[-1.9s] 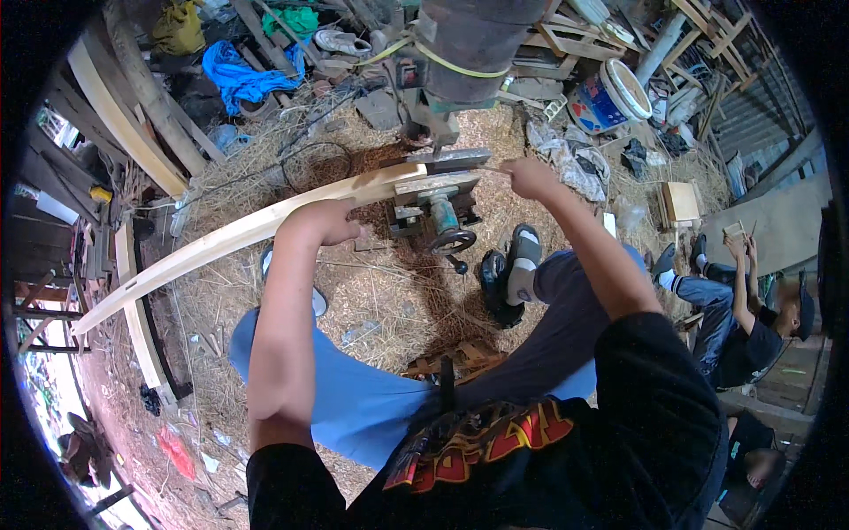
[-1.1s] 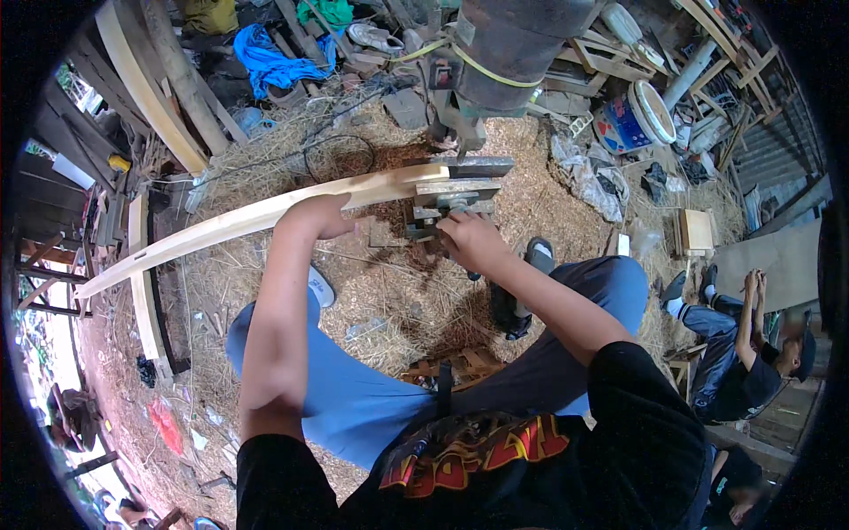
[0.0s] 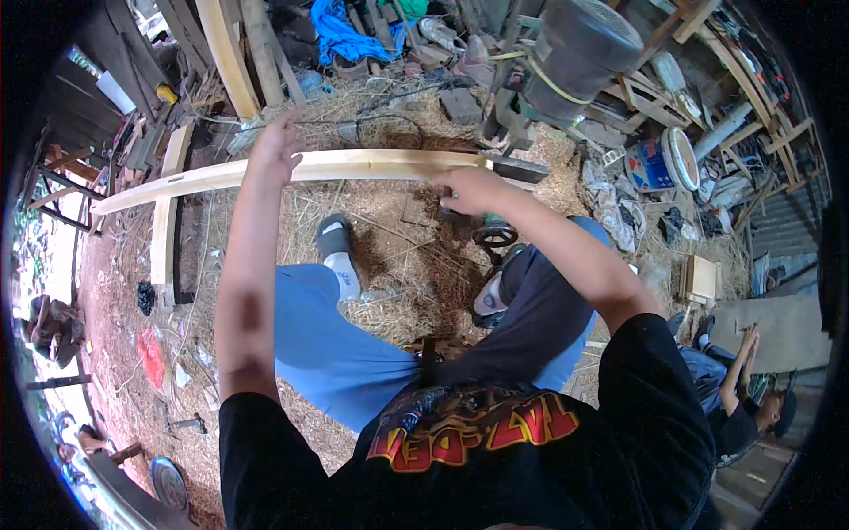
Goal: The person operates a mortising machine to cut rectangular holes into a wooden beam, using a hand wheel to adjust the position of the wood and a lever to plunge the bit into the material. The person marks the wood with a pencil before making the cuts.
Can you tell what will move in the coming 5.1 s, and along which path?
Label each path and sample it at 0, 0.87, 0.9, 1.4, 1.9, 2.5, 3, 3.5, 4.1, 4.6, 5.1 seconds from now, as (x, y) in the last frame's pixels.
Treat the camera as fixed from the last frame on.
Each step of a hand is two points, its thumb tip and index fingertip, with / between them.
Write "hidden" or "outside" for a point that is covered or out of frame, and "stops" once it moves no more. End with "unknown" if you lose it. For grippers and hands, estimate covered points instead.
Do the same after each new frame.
long curved wooden beam with a mortise slot: (299, 166) (285, 168) (282, 167) (276, 174) (273, 176) (284, 169) (317, 154) (320, 158) (325, 157) (333, 157) (320, 161)
thin wooden pencil: hidden hidden hidden hidden hidden hidden hidden hidden hidden (529, 198) (534, 176)
left hand: (293, 113)/(297, 120) (257, 160)/(260, 175) (255, 160)/(257, 174) (257, 163)/(242, 181) (255, 167)/(241, 184) (255, 158)/(250, 170) (332, 78)/(322, 62) (368, 174)/(368, 154) (367, 174)/(372, 155) (376, 172)/(379, 152) (370, 175)/(371, 155)
right hand: (446, 205)/(437, 185) (344, 176)/(342, 156) (339, 175)/(337, 156) (332, 177)/(338, 162) (332, 177)/(338, 162) (331, 173)/(335, 155) (429, 178)/(426, 159) (452, 216)/(453, 195) (471, 214)/(477, 201) (536, 205)/(542, 208) (554, 187)/(554, 191)

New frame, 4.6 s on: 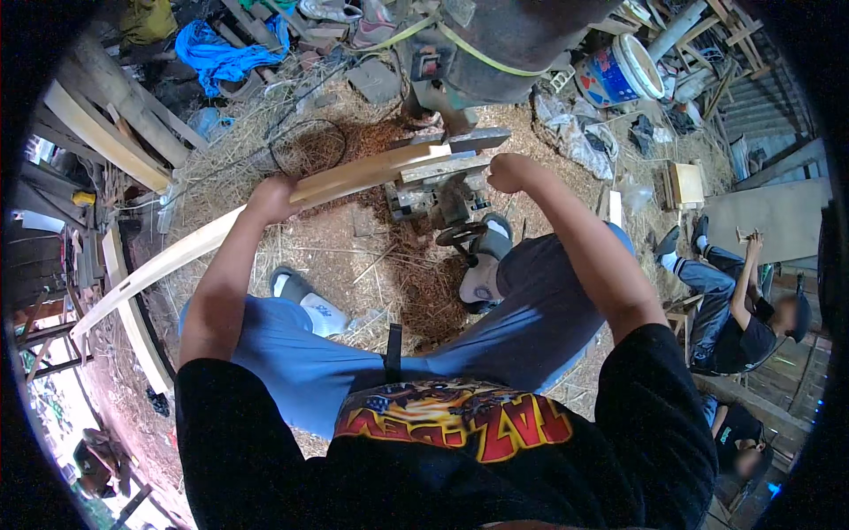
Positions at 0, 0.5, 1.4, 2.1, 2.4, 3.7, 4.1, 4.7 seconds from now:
thin wooden pencil: (479, 168) (476, 139) (484, 141) (493, 151) (482, 168) (454, 183) stops
left hand: (298, 210)/(293, 184) (295, 212)/(287, 189) (299, 211)/(296, 187) (304, 209)/(298, 183) (304, 209)/(297, 181) (323, 204)/(295, 185) stops
right hand: (489, 176)/(496, 174) (503, 145)/(504, 147) (490, 137)/(505, 135) (488, 154)/(500, 147) (483, 167)/(486, 164) (465, 184)/(477, 177) (458, 195)/(470, 187) (459, 192)/(472, 184)

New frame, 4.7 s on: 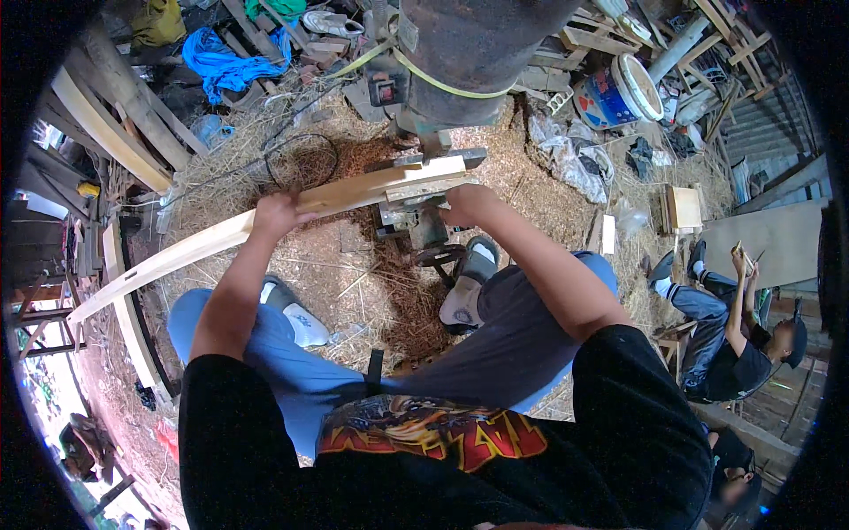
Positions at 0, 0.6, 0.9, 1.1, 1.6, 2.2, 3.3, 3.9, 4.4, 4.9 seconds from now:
thin wooden pencil: (435, 204) (447, 218) (455, 226) (509, 210) (508, 253) (504, 235) (494, 237) (497, 237) (496, 240) (480, 235)
left hand: (315, 218)/(295, 187) (364, 254)/(348, 224) (422, 258)/(409, 247) (425, 232)/(426, 234) (401, 226)/(408, 237) (381, 237)/(394, 236) (391, 226)/(401, 225) (388, 223)/(395, 224) (394, 227)/(402, 228) (383, 228)/(383, 228)
right hand: (443, 214)/(457, 206) (446, 241)/(463, 248) (469, 231)/(462, 227) (510, 229)/(504, 218) (506, 253)/(506, 245) (508, 240)/(507, 232) (501, 244)/(501, 233) (499, 242)/(496, 233) (493, 247)/(487, 236) (489, 246)/(485, 238)

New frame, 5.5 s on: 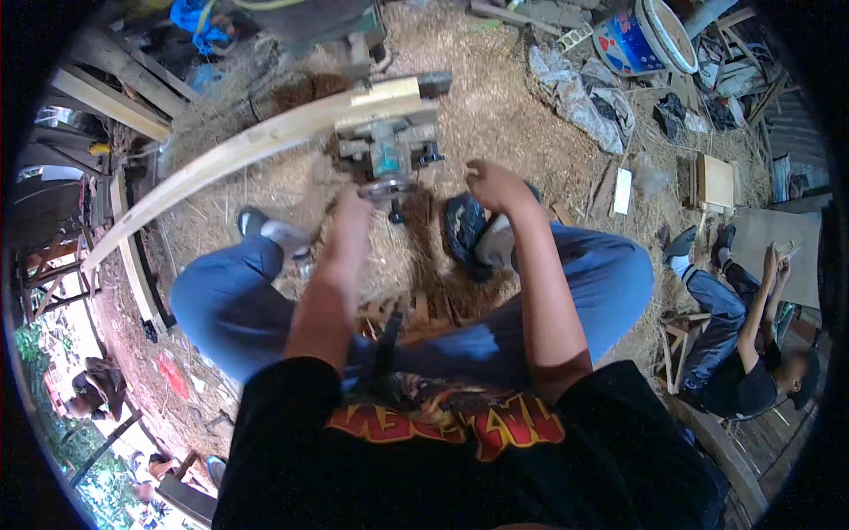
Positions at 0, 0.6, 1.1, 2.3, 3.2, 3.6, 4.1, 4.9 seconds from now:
metal hand wheel with black knob: (387, 188) (399, 190) (405, 183) (400, 189) (417, 192) (407, 192) (413, 191) (418, 192)
thin wooden pencil: (472, 170) (447, 155) (441, 167) hidden hidden hidden hidden hidden
left hand: (359, 166)/(369, 164) (356, 156)/(365, 156) (371, 151)/(376, 159) (363, 159)/(384, 167) (370, 156)/(379, 164) (371, 158)/(382, 159) (376, 157)/(381, 159) (384, 147)/(378, 150)
right hand: (473, 176)/(474, 164) (455, 159)/(459, 150) (433, 170)/(443, 174) (419, 152)/(405, 160) (425, 154)/(408, 170) (418, 147)/(404, 159) (420, 150)/(401, 168) (422, 153)/(406, 172)

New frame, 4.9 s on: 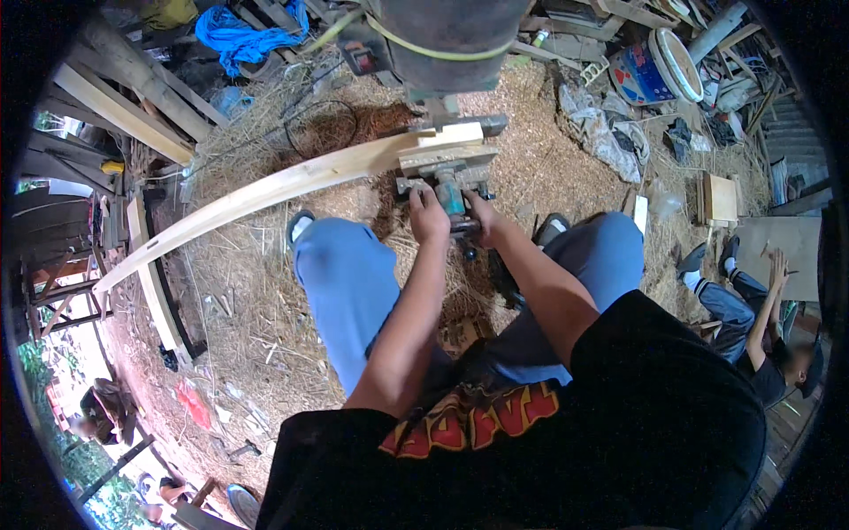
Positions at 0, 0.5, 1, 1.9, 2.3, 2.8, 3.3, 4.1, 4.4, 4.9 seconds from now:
metal hand wheel with black knob: (459, 227) (451, 221) (451, 227) (429, 228) (449, 223) (458, 223) (449, 220) (448, 224) (461, 217) (456, 227)
left hand: (428, 185)/(417, 186) (411, 192)/(397, 194) (413, 213)/(407, 196) (411, 207)/(412, 201) (409, 198)/(411, 191) (418, 197)/(415, 193) (407, 195)/(407, 198) (411, 199)/(409, 202) (409, 191)/(413, 198) (418, 200)/(421, 198)

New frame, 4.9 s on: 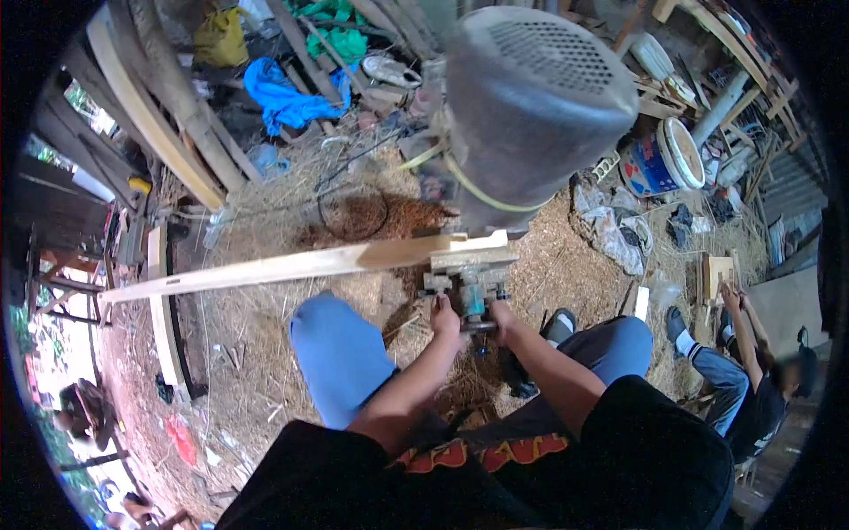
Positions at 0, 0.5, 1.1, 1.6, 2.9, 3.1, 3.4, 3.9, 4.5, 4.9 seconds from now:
metal hand wheel with black knob: (478, 326) (456, 335) (456, 335) (456, 335) (463, 339) (474, 341) (468, 321) (487, 323) (472, 323) (458, 319)
thin wooden pencil: hidden (478, 277) (394, 334) (380, 334) hidden hidden hidden hidden hidden hidden
left hand: (443, 297)/(445, 294) (355, 275)/(377, 276) (237, 302)/(255, 299) (229, 311)/(237, 291) (384, 259)/(365, 236) (379, 258)/(359, 236) (381, 254)/(371, 227) (448, 275)/(466, 280) (444, 291)/(450, 287) (452, 291)/(455, 289)
right hand: (481, 300)/(468, 307) (471, 279)/(475, 280) (396, 312)/(399, 307) (391, 337)/(397, 333) (465, 314)/(473, 303) (476, 327)/(484, 308) (502, 311)/(501, 304) (499, 299)/(481, 306) (484, 299)/(476, 304) (497, 302)/(485, 307)

